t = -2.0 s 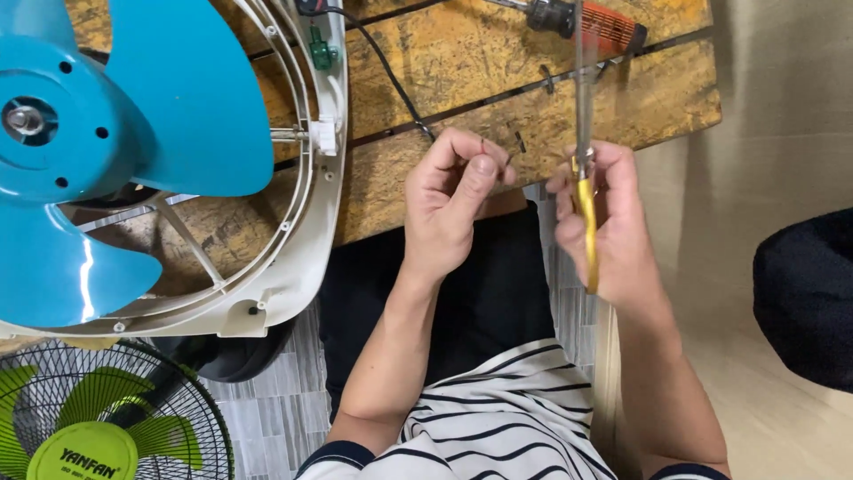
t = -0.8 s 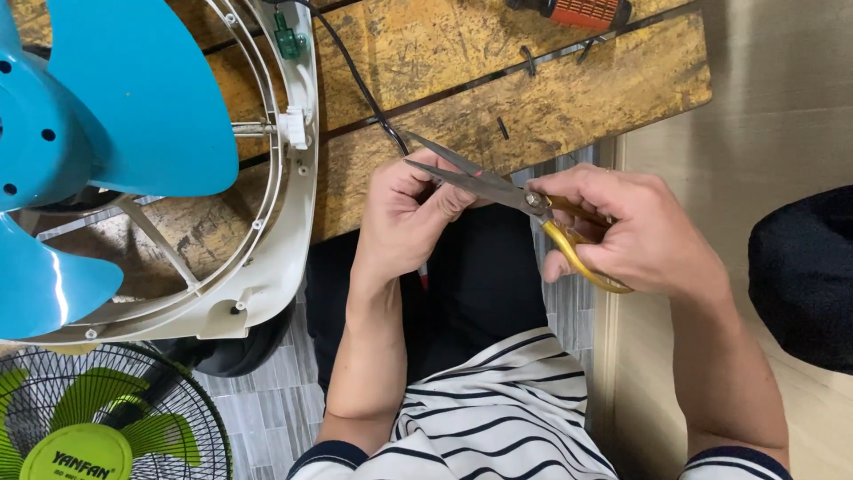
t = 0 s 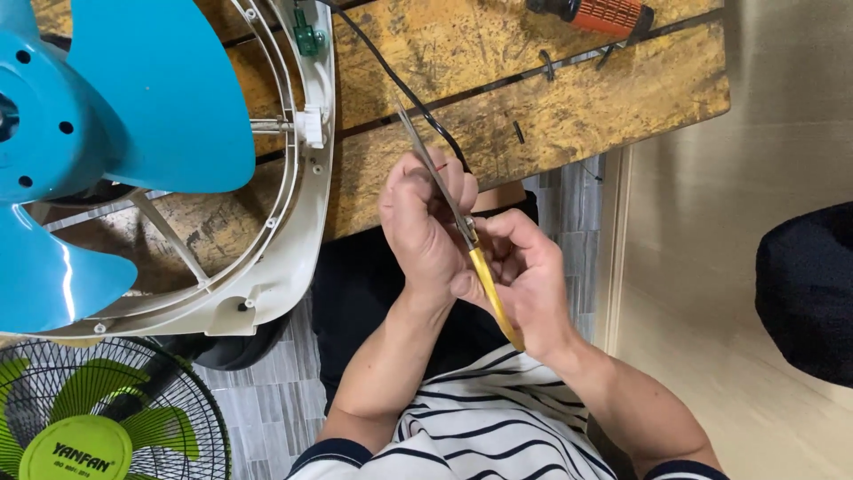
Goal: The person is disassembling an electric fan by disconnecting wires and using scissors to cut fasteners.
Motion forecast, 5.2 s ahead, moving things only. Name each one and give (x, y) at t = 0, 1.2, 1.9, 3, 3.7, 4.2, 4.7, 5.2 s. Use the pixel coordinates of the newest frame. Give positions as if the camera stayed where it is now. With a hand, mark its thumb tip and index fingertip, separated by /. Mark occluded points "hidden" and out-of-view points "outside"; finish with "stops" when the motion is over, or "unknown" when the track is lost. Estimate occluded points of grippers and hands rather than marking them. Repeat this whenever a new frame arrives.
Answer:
scissors with yellow handles: (471, 232) (454, 83) stops
black power cord: (418, 105) (420, 157) (395, 164) (357, 28) (222, 37) (314, 98) (296, 92) (290, 109)
left hand: (442, 173)/(426, 204) (399, 191)/(399, 176) (367, 220)/(358, 225) (402, 88)/(402, 71) (280, 65)/(302, 52) (424, 199)/(420, 171) (410, 206)/(409, 182) (423, 234)/(421, 212)
right hand: (443, 281)/(465, 234) (569, 214)/(573, 165) (455, 260)/(451, 255) (368, 319)/(368, 294) (473, 243)/(462, 240) (483, 190)/(499, 177) (442, 208)/(455, 193) (438, 205)/(459, 208)

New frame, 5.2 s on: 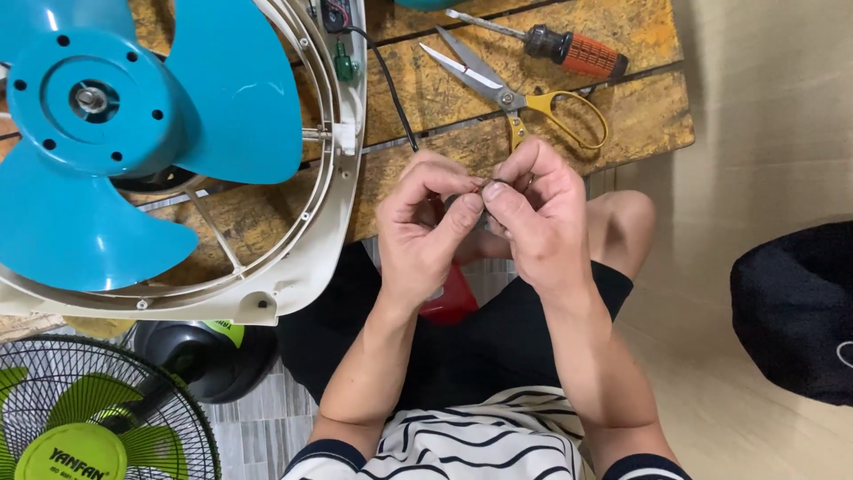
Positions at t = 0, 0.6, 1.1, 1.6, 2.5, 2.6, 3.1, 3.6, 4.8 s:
black power cord: (403, 117) (414, 116) (412, 125) (408, 130) (409, 137) stops
left hand: (486, 194)/(481, 184) (495, 196)/(489, 192) (487, 206)/(484, 198) (493, 215)/(493, 207) (496, 214)/(495, 206) (493, 214)/(492, 206) (498, 218)/(497, 209) (499, 222)/(498, 218) (497, 214)/(496, 214)
right hand: (489, 184)/(501, 188) (491, 194)/(515, 200) (503, 198)/(503, 157) (520, 218)/(518, 197) (518, 203)/(523, 192) (521, 205)/(527, 188) (519, 208)/(516, 211) (507, 206)/(510, 205) (511, 200)/(513, 192)

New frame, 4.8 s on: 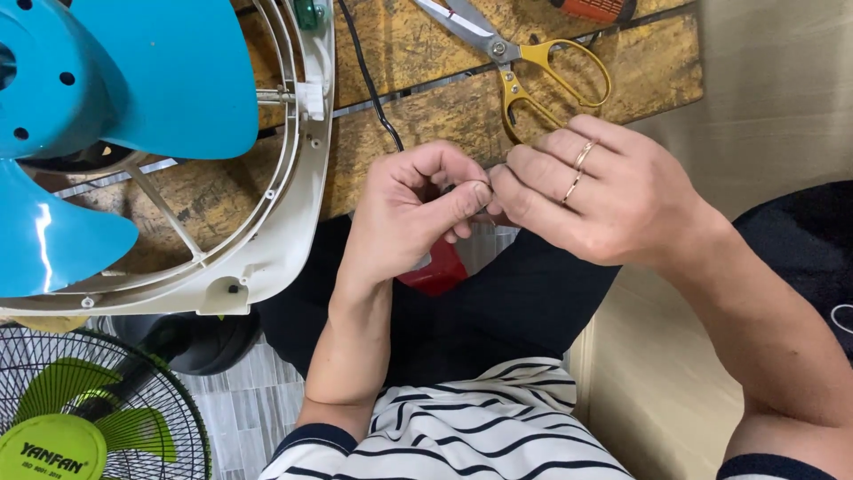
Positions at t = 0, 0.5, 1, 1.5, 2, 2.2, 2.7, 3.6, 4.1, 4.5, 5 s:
left hand: (484, 193)/(483, 191) (484, 177)/(480, 170) (471, 174)/(469, 170) (479, 178)/(477, 171) (475, 207)/(477, 203) (469, 224)/(467, 215) (482, 213)/(480, 204) (475, 200)/(479, 195) (480, 197)/(482, 193) (470, 188)/(468, 186) (470, 207)/(469, 206)
right hand: (499, 176)/(501, 167) (515, 170)/(515, 180) (497, 163)/(497, 152) (511, 167)/(504, 176) (489, 185)/(482, 186) (484, 194)/(479, 199) (509, 192)/(509, 197) (494, 195)/(495, 179) (497, 192)/(524, 194) (515, 170)/(496, 149) (480, 204)/(492, 186)

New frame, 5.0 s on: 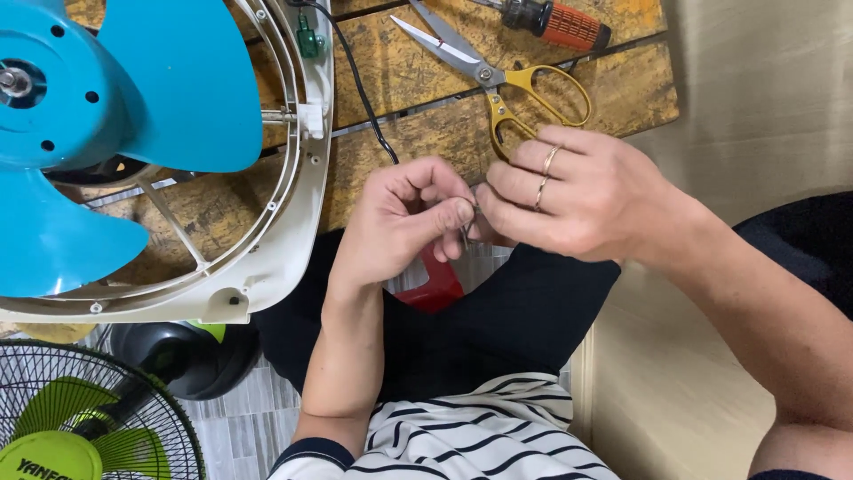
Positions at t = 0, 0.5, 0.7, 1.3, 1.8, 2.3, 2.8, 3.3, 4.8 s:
black power cord: (372, 119) (378, 120) (381, 103) (378, 115) (381, 127) (401, 127) (391, 134) (388, 137) (422, 143)
left hand: (469, 212)/(468, 211) (482, 195)/(479, 206) (477, 179)/(475, 181) (480, 186)/(481, 171) (469, 204)/(465, 199) (468, 206)/(468, 207) (474, 212)/(471, 201) (479, 217)/(485, 206) (434, 227)/(453, 231)
right hand: (478, 208)/(489, 191) (497, 195)/(513, 205) (499, 179)/(499, 148) (488, 174)/(489, 170) (468, 203)/(466, 193) (477, 209)/(478, 206) (482, 201)/(485, 207) (491, 211)/(490, 201) (466, 224)/(463, 226)

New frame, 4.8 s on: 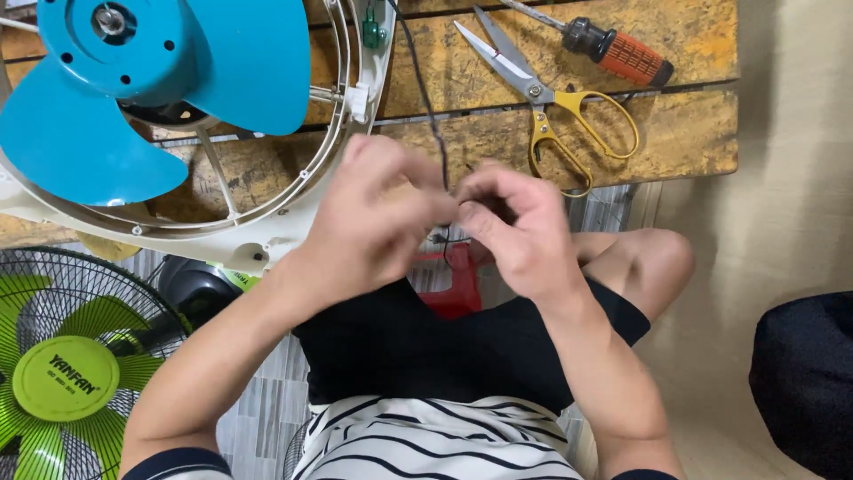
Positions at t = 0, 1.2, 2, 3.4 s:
black power cord: (433, 123) (445, 117) (423, 123) (450, 115)
left hand: (426, 203)/(442, 209) (436, 238)/(445, 200) (423, 255)/(422, 244) (424, 239)/(421, 239)
right hand: (461, 210)/(457, 212) (461, 219)/(463, 211) (445, 252)/(444, 246) (446, 222)/(440, 218)

